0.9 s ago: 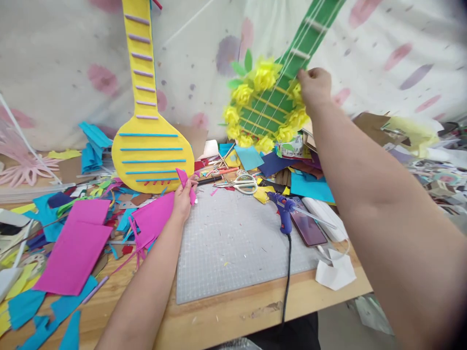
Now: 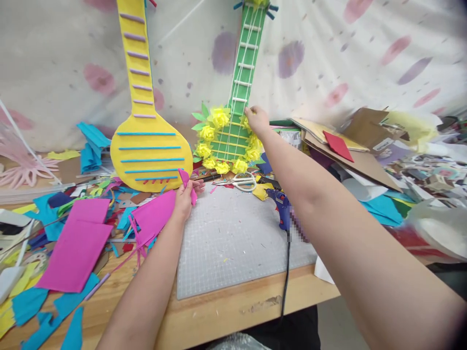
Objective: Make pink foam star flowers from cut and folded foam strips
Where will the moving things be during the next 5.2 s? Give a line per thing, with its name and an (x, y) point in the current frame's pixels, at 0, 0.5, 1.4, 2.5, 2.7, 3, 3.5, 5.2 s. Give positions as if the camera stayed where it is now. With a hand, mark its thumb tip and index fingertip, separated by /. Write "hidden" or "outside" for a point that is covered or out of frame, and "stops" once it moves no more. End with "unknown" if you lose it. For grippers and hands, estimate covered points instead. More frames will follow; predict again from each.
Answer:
folded pink foam strip: (188, 185) (204, 179) (214, 180) (217, 165) (203, 178) (190, 202) (158, 194) (229, 208)
left hand: (192, 178)/(197, 184) (212, 175)/(213, 182) (220, 174)/(222, 181) (223, 162)/(226, 168) (208, 172)/(213, 180) (196, 194)/(200, 201) (161, 183)/(168, 189) (228, 199)/(236, 202)
right hand: (245, 107)/(246, 113) (247, 141)/(249, 134) (249, 176)/(245, 175) (233, 189)/(234, 186) (227, 209)/(227, 202) (222, 198)/(221, 193) (234, 192)/(234, 189) (254, 181)/(251, 176)

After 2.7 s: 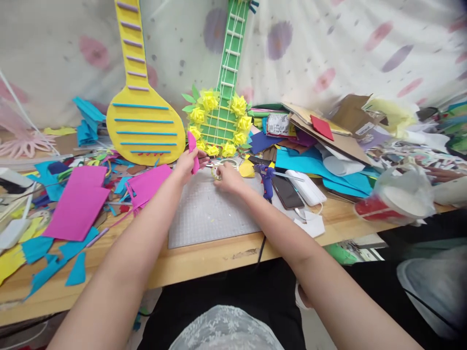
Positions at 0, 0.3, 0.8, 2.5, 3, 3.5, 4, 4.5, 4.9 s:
folded pink foam strip: (193, 152) (181, 173) (152, 165) (218, 180) (159, 159) (193, 173) (196, 173) (196, 176) (197, 178)
small wire spool: hidden hidden hidden (234, 162) (218, 166) (212, 177) (216, 175) (210, 174) (213, 178)
left hand: (198, 147)/(203, 153) (188, 166)/(191, 172) (154, 155)/(161, 161) (217, 173)/(224, 175) (160, 156)/(169, 161) (199, 167)/(201, 174) (204, 170)/(205, 173) (204, 171)/(200, 179) (207, 173)/(203, 180)
right hand: (216, 183)/(216, 176) (212, 174)/(211, 170) (223, 168)/(224, 166) (242, 158)/(240, 155) (220, 160)/(217, 161) (211, 171)/(212, 173) (216, 170)/(216, 166) (217, 165)/(212, 164) (210, 179)/(212, 177)

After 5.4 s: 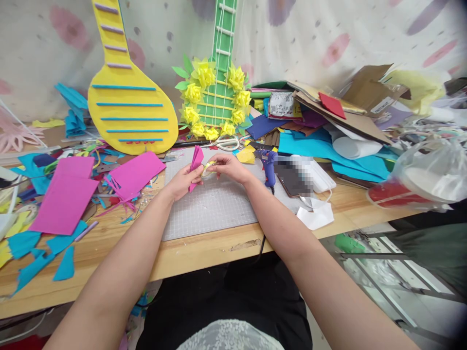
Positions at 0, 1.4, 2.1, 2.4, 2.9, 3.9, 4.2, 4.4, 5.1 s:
folded pink foam strip: (196, 165) (189, 164) (190, 165) (190, 164) (188, 165) (185, 161) (185, 158) (185, 157) (183, 155)
left hand: (207, 167)/(205, 169) (195, 171)/(195, 167) (199, 168)/(197, 168) (197, 170)/(198, 167) (198, 169)/(197, 170) (197, 163)/(194, 163) unknown
right hand: (206, 170)/(208, 167) (203, 168)/(206, 168) (205, 169)/(203, 170) (205, 169)/(204, 169) (202, 171)/(202, 171) (205, 168)/(199, 168) (210, 169)/(204, 168) (210, 170)/(205, 168) (199, 170)/(197, 160)

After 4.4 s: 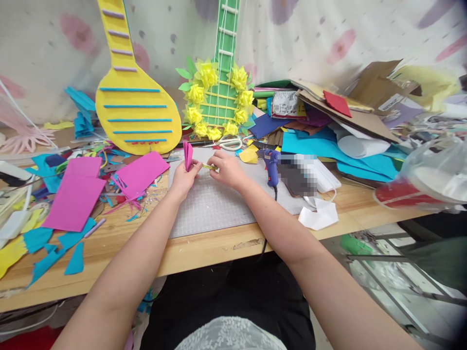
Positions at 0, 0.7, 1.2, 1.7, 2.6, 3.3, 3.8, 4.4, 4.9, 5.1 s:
folded pink foam strip: (188, 157) (187, 155) (192, 157) (193, 158) (188, 163) (196, 171) (200, 171) stops
small wire spool: (212, 167) (209, 168) (213, 165) (211, 167) hidden (218, 181) stops
left hand: (203, 163)/(199, 165) (198, 162)/(195, 167) (200, 165)/(197, 168) (200, 165)/(199, 168) (198, 167)/(195, 172) (200, 164)/(207, 168) (207, 166)/(211, 173) (208, 167)/(211, 171) (205, 165)/(209, 169) (206, 167)/(208, 173)
right hand: (213, 169)/(208, 168) (202, 170)/(200, 160) (206, 173)/(209, 162) (200, 175)/(200, 161) (201, 170)/(202, 171) (211, 160)/(215, 163) (206, 162)/(211, 164) (207, 162)/(212, 164) (204, 160)/(208, 163) (204, 163)/(208, 165)

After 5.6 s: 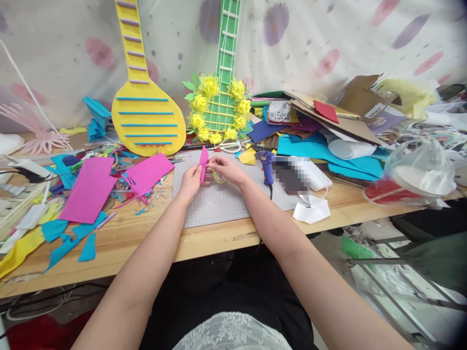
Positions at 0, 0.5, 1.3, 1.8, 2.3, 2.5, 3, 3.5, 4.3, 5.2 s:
left hand: (205, 165)/(208, 167) (206, 164)/(207, 168) (206, 166)/(208, 170) (206, 165)/(208, 168) (206, 165)/(207, 170) (206, 164)/(206, 169) (205, 163)/(204, 167) (206, 164)/(204, 167) (205, 167)/(199, 168) (198, 163)/(199, 165)
right hand: (207, 164)/(210, 166) (205, 166)/(209, 168) (206, 167)/(211, 168) (204, 167)/(210, 169) (206, 168)/(210, 168) (211, 174)/(211, 172) (208, 169)/(212, 171) (205, 170)/(210, 172) (205, 169)/(208, 171) (201, 170)/(204, 165)

